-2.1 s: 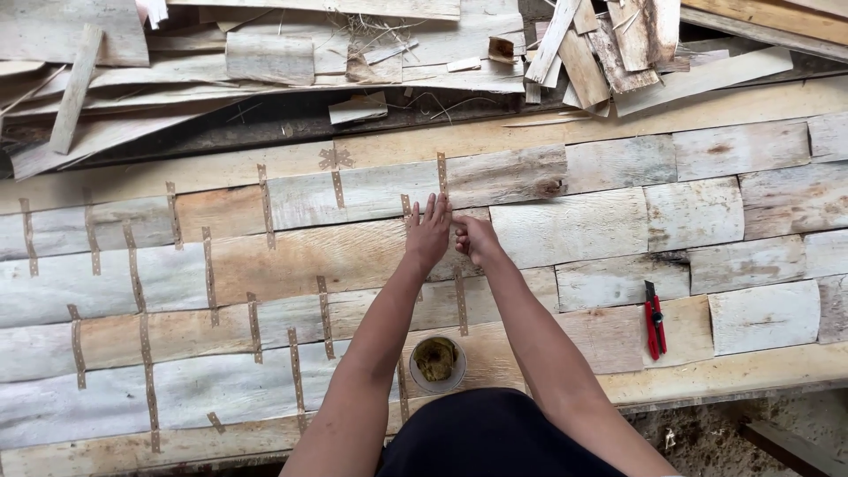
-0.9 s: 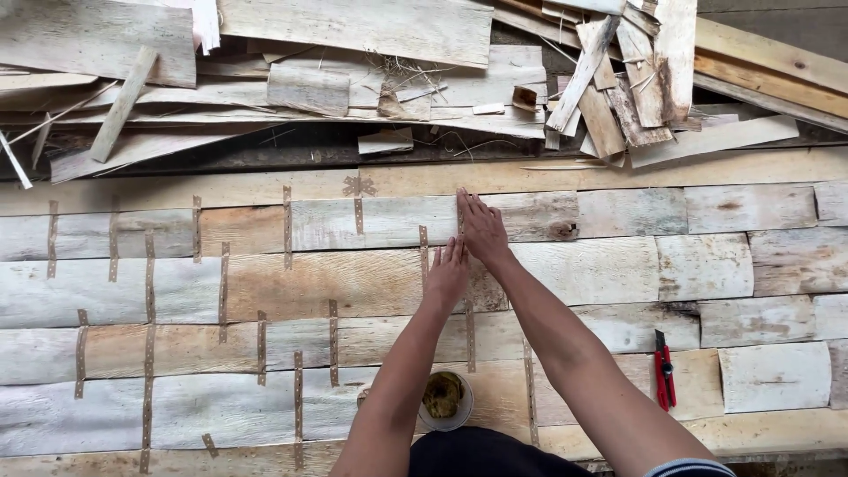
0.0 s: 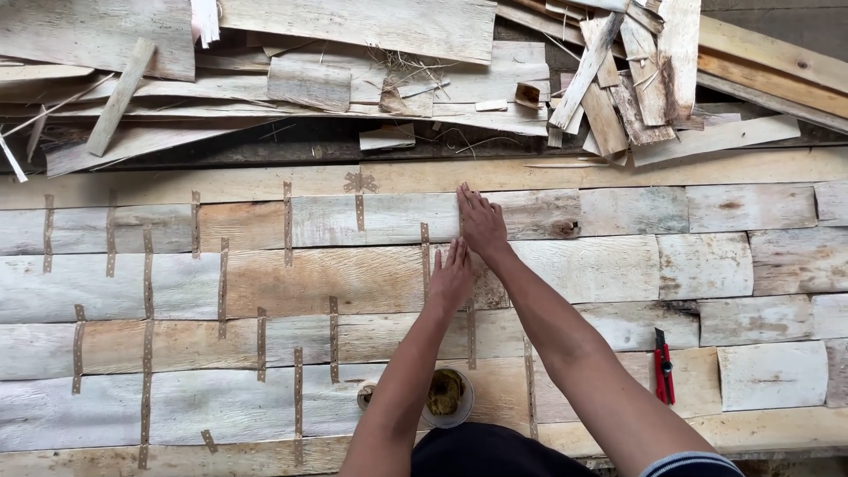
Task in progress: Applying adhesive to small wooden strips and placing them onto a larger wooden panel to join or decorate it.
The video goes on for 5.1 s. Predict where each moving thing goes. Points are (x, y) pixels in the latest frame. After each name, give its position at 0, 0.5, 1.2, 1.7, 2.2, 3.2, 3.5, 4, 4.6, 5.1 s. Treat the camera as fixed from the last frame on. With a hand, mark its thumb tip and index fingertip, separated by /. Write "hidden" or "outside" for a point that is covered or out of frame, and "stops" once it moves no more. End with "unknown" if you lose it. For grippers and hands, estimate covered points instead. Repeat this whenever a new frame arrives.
small plastic cup with sponge: (447, 396) (447, 396) (447, 396) (447, 396) (446, 396) (443, 398) (443, 397) (485, 395) (507, 395) (558, 356)
roll of brown paper tape: (366, 396) (366, 396) (366, 396) (366, 396) (366, 396) (366, 396) (366, 396) (366, 396) (380, 396) (484, 438)
left hand: (465, 273)/(468, 249) (465, 274)/(469, 248) (470, 274)/(469, 248) (427, 321)/(427, 310) (307, 409)/(296, 402) (301, 401)/(294, 391) (325, 409)/(322, 398) (456, 416)/(454, 400) (390, 400)/(378, 381) (487, 433)/(475, 409)
right hand: (468, 219)/(457, 190) (470, 220)/(460, 185) (488, 249)/(479, 218) (468, 319)/(471, 328) (466, 375)/(466, 365) (460, 408)/(466, 393) (469, 407)/(470, 393) (504, 378)/(498, 371) (531, 387)/(527, 373) (588, 368)/(582, 360)

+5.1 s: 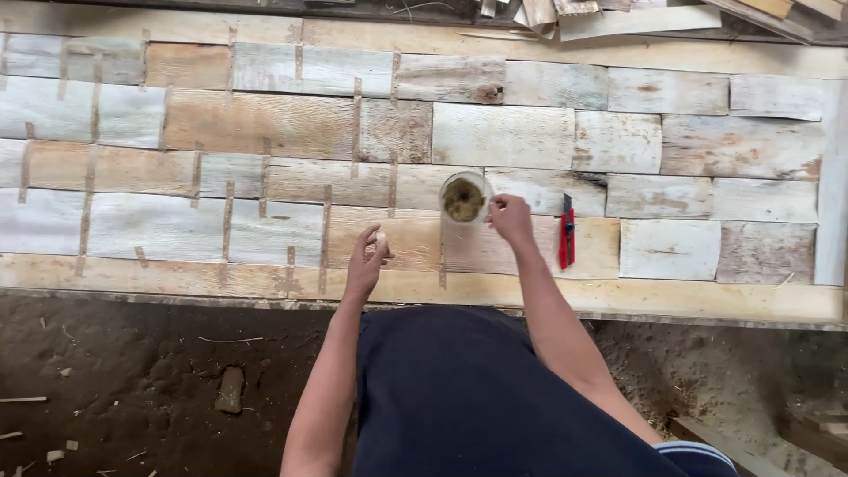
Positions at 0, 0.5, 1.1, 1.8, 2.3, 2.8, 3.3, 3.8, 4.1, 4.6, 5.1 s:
small plastic cup with sponge: (465, 197) (441, 241) stops
roll of brown paper tape: (379, 244) (431, 226) (440, 216) (425, 221) stops
left hand: (384, 243)/(376, 225) (438, 247)/(430, 209) (433, 238)/(427, 196) (424, 227)/(424, 203) (428, 236)/(425, 199) (434, 232)/(430, 202) (443, 231)/(424, 193) (426, 227)/(428, 196) (414, 217)/(415, 196) (430, 229)/(425, 193) (431, 232)/(422, 197)
right hand: (489, 206)/(487, 203) (438, 231)/(438, 199) (446, 228)/(436, 194) (432, 237)/(429, 209) (431, 237)/(431, 221) (436, 219)/(440, 201) (434, 224)/(441, 198) (434, 224)/(433, 193) (434, 224)/(438, 192) (435, 226)/(437, 198) (436, 223)/(443, 216)

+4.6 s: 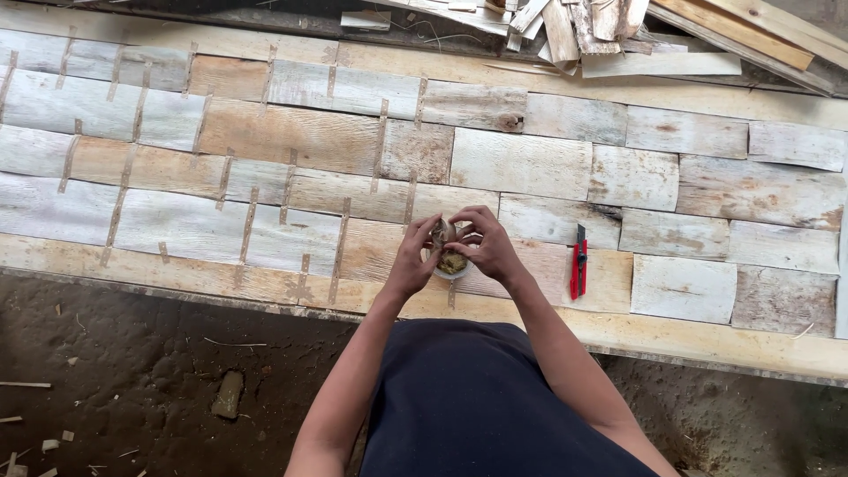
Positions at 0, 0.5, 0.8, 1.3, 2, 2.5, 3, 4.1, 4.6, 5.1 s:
roll of brown paper tape: (440, 235) (437, 237) (437, 247) (440, 255) (447, 245) (436, 252) (424, 249) (414, 241) stops
strip of brown perforated tape: hidden hidden hidden (456, 242) (459, 229) (462, 221) (455, 221) (447, 210) (441, 212) (436, 217)
left hand: (442, 248)/(440, 213) (443, 252)/(438, 217) (448, 256)/(442, 217) (448, 252)/(452, 246) (446, 242)/(454, 236) (444, 259)/(445, 233) (428, 250)/(437, 232) (418, 237)/(426, 234) (415, 240)/(428, 227) (420, 234)/(432, 225)
right hand: (448, 245)/(452, 219) (449, 243)/(456, 237) (451, 242)/(457, 234) (457, 230)/(467, 213) (444, 246)/(453, 248) (453, 225)/(455, 227) (435, 234)/(445, 224) (448, 201)/(440, 200) (429, 217)/(432, 211) (417, 231)/(421, 229)

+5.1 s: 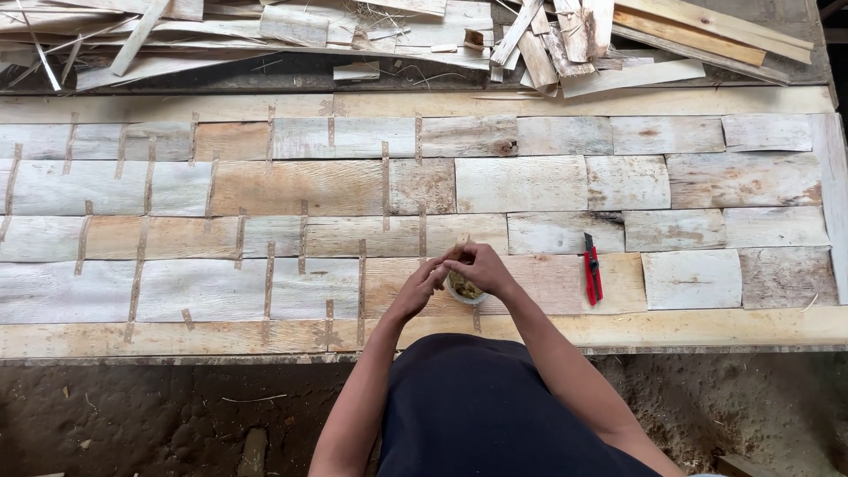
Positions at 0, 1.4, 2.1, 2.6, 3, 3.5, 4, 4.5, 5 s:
roll of brown paper tape: (437, 273) (437, 272) (437, 271) (435, 267) (433, 271) (401, 288) (395, 293) (389, 298) (389, 298)
strip of brown perforated tape: (457, 248) (454, 253) (448, 238) (455, 244) (457, 250) (493, 246) (418, 271) (427, 266) (450, 271)
left hand: (444, 266)/(452, 255) (443, 269)/(448, 259) (445, 268)/(447, 262) (441, 267)/(446, 264) (436, 269)/(447, 261) (417, 295)/(403, 276) (416, 258)/(429, 268) (393, 246)/(400, 247) (411, 245)/(416, 242)
right hand: (442, 264)/(445, 262) (444, 270)/(445, 256) (444, 267)/(446, 254) (442, 269)/(446, 254) (434, 269)/(441, 256) (481, 253)/(484, 246) (421, 279)/(421, 272) (457, 277)/(460, 272) (480, 287)/(482, 287)

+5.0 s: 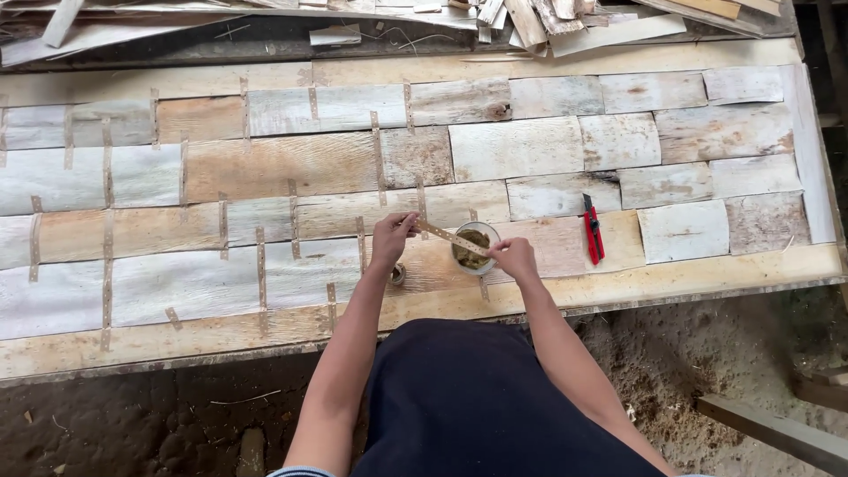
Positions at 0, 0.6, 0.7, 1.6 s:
strip of brown perforated tape: (454, 238) (426, 224) (426, 220) (441, 232)
left hand: (413, 214)/(417, 211) (381, 198)/(383, 196) (379, 196)/(380, 193) (454, 267)/(457, 229)
right hand: (485, 254)/(487, 253) (470, 242)/(470, 239) (471, 237)/(472, 235) (461, 234)/(458, 233)

